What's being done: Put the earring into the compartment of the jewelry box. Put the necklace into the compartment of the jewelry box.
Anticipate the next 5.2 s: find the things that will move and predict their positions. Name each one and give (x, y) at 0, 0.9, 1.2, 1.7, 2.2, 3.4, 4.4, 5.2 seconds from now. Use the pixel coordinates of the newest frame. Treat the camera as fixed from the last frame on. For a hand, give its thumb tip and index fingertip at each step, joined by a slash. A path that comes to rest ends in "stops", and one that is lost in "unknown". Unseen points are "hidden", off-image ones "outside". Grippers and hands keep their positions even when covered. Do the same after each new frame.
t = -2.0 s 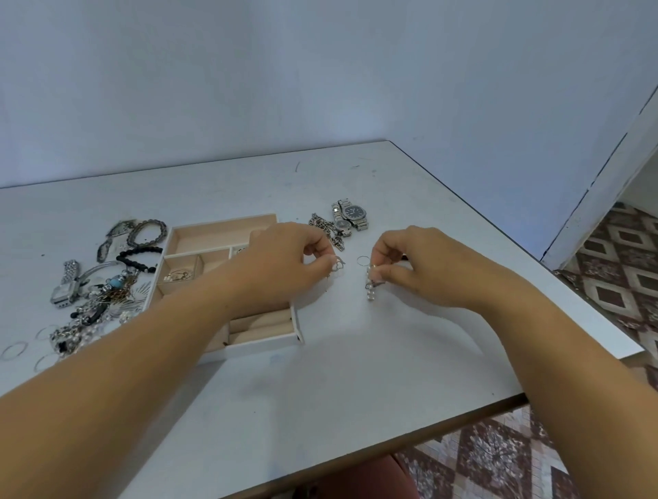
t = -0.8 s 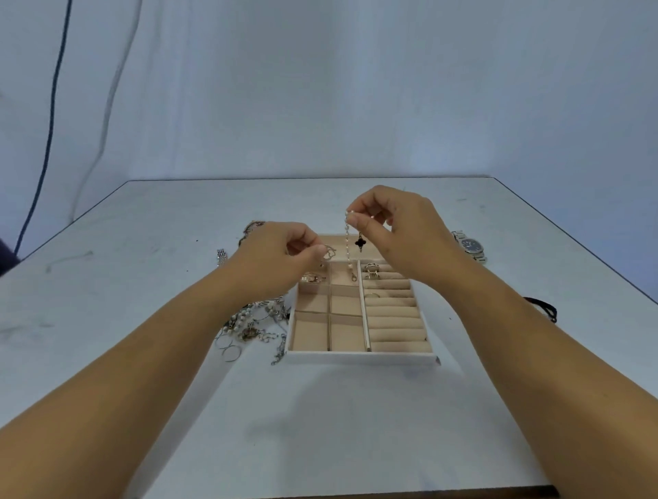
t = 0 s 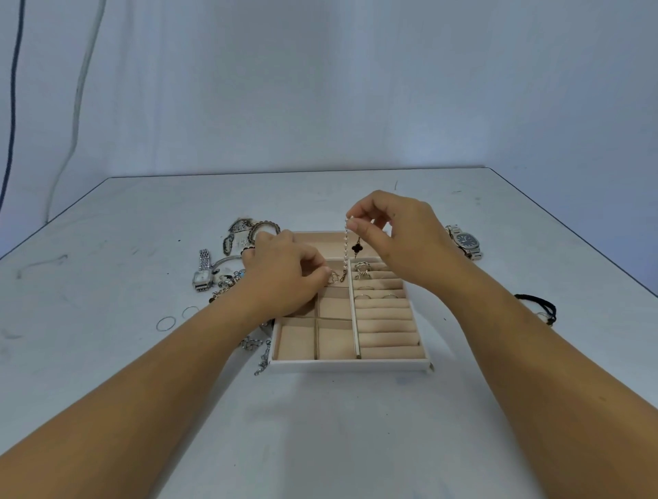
small gold heart earring: (331, 276) (308, 278) hidden hidden hidden hidden hidden hidden
dangling pearl earring with black clover: (350, 249) (330, 277) stops
silver link chain necklace: (435, 255) (435, 255) (435, 255) (435, 255) (435, 255) (429, 247) (402, 236) (407, 253)
left hand: (334, 261)/(330, 268) (308, 262)/(310, 255) (313, 263)/(315, 253) (402, 246)/(405, 235) (440, 257)/(430, 255) (434, 225)/(435, 231) (356, 223)/(358, 225) (357, 204)/(360, 211)
right hand: (348, 220)/(347, 218) (323, 265)/(329, 267) (346, 254)/(342, 247) (452, 246)/(446, 239) (443, 268)/(453, 268) (414, 258)/(416, 247) (436, 233)/(431, 235) (443, 230)/(442, 237)

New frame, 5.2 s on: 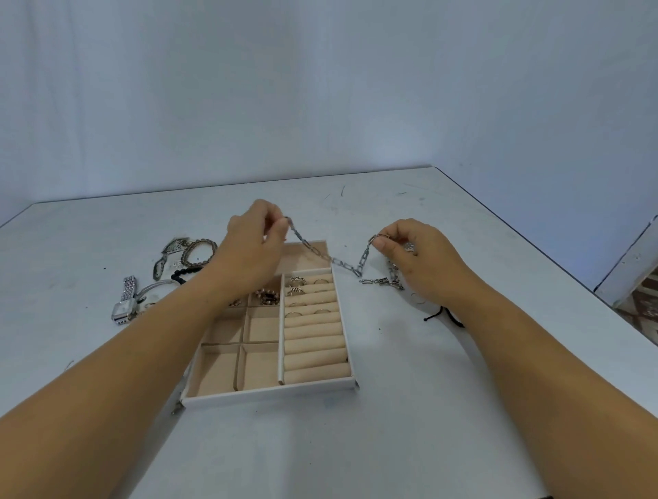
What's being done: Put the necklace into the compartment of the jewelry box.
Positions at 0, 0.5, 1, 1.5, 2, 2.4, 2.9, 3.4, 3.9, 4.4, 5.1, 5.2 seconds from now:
silver link chain necklace: (344, 262) (347, 265) (355, 254) (350, 256) (345, 242) (351, 229) (349, 235) (334, 224) (329, 228) (282, 195) (272, 232) (270, 237)
left hand: (283, 217)/(287, 225) (324, 225)/(325, 228) (345, 239)/(339, 244) (339, 238)/(342, 223) (327, 221)/(336, 220) (354, 192)/(361, 189) (325, 210)/(332, 210) (298, 212)/(305, 208) (296, 215)/(302, 211) (246, 173)/(246, 170) (234, 236)/(240, 234) (235, 244)/(239, 244)
right hand: (372, 237)/(373, 244) (363, 236)/(361, 239) (363, 230)/(367, 227) (358, 242)/(357, 229) (359, 239)/(357, 235) (331, 258)/(338, 219) (364, 238)/(365, 242) (369, 233)/(362, 224) (366, 227)/(360, 214) (306, 191)/(302, 182) (286, 208)/(282, 199) (281, 212)/(277, 204)

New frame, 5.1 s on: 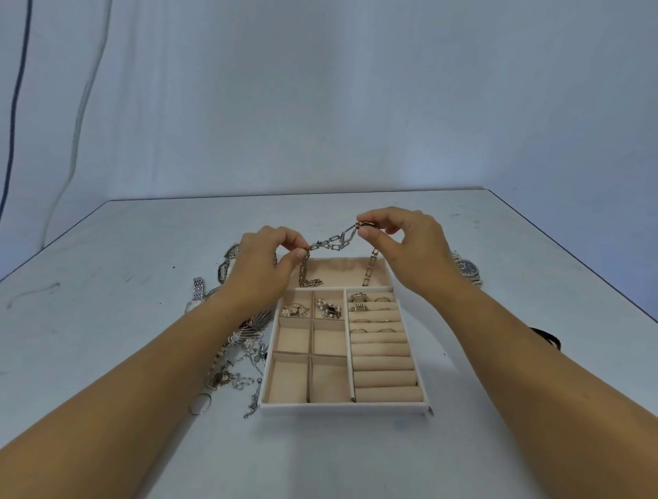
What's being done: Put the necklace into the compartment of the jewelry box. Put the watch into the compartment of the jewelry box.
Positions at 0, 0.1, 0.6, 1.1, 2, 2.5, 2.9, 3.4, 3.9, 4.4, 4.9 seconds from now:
silver link chain necklace: (335, 246) (333, 251) (334, 277) (342, 282) hidden hidden hidden (346, 280) stops
small silver watch: hidden hidden hidden hidden (453, 275) (449, 279) (444, 271) (373, 247) (299, 258) (296, 270) (301, 278)
large silver watch with dark dial: (467, 269) (467, 269) (467, 269) (467, 269) (467, 269) (472, 272) (469, 277) (423, 249) (341, 252) (335, 260) (331, 262)
left hand: (302, 247)/(310, 246) (302, 255)/(309, 256) (306, 269)/(310, 274) (312, 276)/(316, 275) (447, 255)/(441, 245) (456, 258)/(446, 256) (445, 249)/(438, 249) (373, 223)/(368, 223) (302, 234)/(303, 230) (302, 244)/(303, 243) (310, 258)/(306, 251)
right hand: (360, 225)/(356, 217) (354, 229)/(350, 221) (354, 261)/(352, 252) (369, 271)/(365, 276) (465, 252)/(459, 241) (461, 263)/(458, 255) (460, 268)/(456, 260) (421, 221)/(411, 217) (341, 227)/(340, 217) (331, 236)/(330, 232) (327, 236)/(327, 232)

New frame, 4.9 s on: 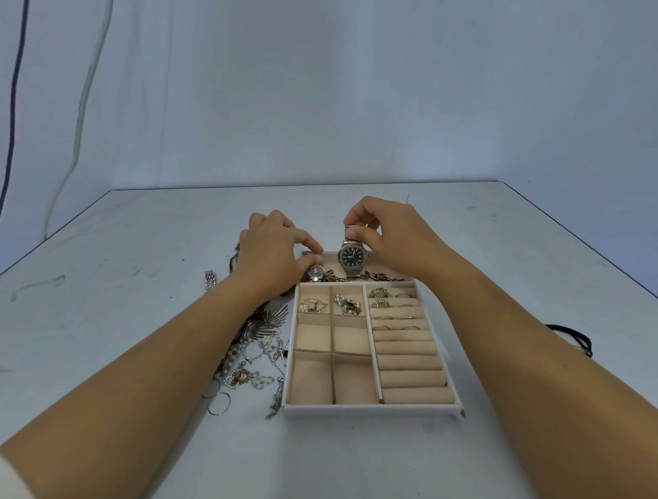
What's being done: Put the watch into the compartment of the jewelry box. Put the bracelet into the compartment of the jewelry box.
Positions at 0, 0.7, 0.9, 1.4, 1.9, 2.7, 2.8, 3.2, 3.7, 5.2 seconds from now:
large silver watch with dark dial: (352, 256) (347, 256) (344, 263) stops
black cord bracelet: (571, 339) (571, 339) (571, 339) (571, 339) (571, 339) (569, 341) (565, 341) (546, 301) (524, 307) (355, 251)
left hand: (326, 251)/(321, 244) (301, 290)/(302, 254) (300, 289)/(301, 254) (301, 290)/(302, 254) (407, 282)/(400, 247) (523, 318)/(522, 316) (514, 321)/(515, 317) (499, 326)/(495, 316) (498, 321)/(487, 305) (276, 240)/(275, 247)
right hand: (346, 229)/(346, 224) (341, 226)/(338, 222) (335, 237)/(333, 237) (335, 249)/(335, 250) (480, 253)/(472, 245) (558, 346)/(556, 327) (552, 331)/(556, 327) (544, 282)/(544, 290) (522, 289)/(526, 298) (365, 236)/(354, 231)

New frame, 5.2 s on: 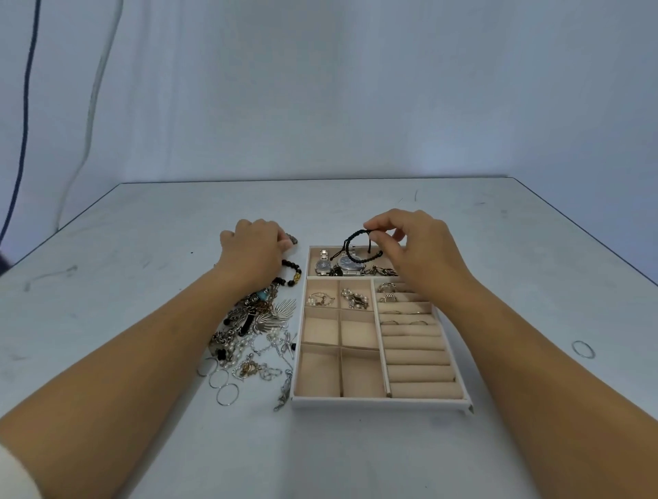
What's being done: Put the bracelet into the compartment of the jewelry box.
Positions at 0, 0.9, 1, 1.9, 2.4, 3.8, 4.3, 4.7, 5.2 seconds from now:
black cord bracelet: (363, 246) (420, 236) (422, 239) (407, 249) (388, 262) hidden hidden hidden (387, 266)
thick metal chain bracelet: (289, 240) (376, 244) (386, 250) (382, 269) (382, 269) hidden hidden hidden hidden
black beaded bracelet: (288, 273) (288, 273) (288, 273) (288, 273) (288, 273) (288, 273) (272, 271) (257, 216) (357, 225)
left hand: (284, 234)/(283, 241) (374, 220)/(387, 212) (381, 228)/(391, 221) (332, 279)/(333, 248) (328, 289)/(329, 252) (214, 271)/(218, 254) (234, 269)/(233, 259) (236, 267)/(240, 263) (244, 248)/(246, 253)
right hand: (373, 230)/(362, 225) (433, 221)/(427, 216) (435, 226)/(429, 221) (419, 234)/(414, 228) (395, 245)/(392, 244) (282, 254)/(283, 242) (278, 251)/(287, 257) (266, 195)/(265, 195) (364, 191)/(356, 190)

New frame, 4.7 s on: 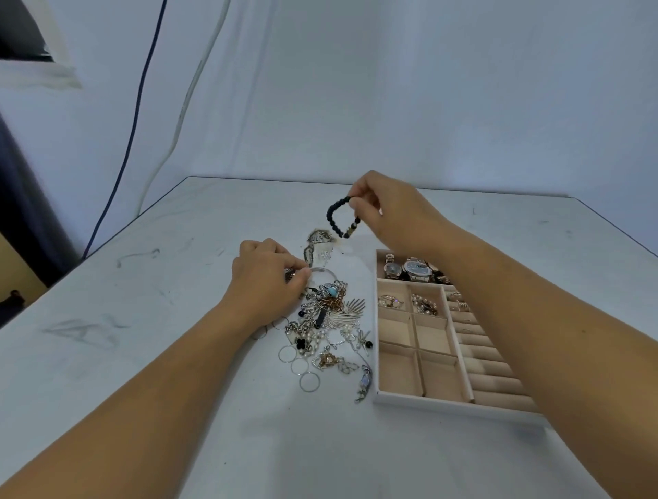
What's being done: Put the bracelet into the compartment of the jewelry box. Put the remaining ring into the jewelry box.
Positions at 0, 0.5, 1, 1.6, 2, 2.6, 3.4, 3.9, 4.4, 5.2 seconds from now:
black beaded bracelet: (344, 216) (458, 233) (497, 261) (537, 251) (529, 257) (506, 243) (451, 267) (465, 274) stops
silver charm bangle with turquoise bead: (323, 283) (330, 279) (414, 262) (472, 266) (458, 276) stops
left hand: (309, 263)/(310, 260) (321, 246)/(320, 251) (402, 226)/(407, 228) (463, 232)/(466, 237) (442, 250)/(447, 256) (393, 274)/(388, 255) (389, 277)/(384, 256) (453, 280)/(444, 257) (598, 350)/(591, 317) (583, 350)/(567, 334)
right hand: (352, 198)/(349, 197) (460, 201)/(452, 199) (497, 234)/(490, 230) (537, 230)/(526, 222) (527, 235)/(519, 228) (507, 218)/(498, 211) (458, 255)/(456, 264) (529, 267)/(520, 250) outside/(657, 357) (630, 378)/(650, 366)

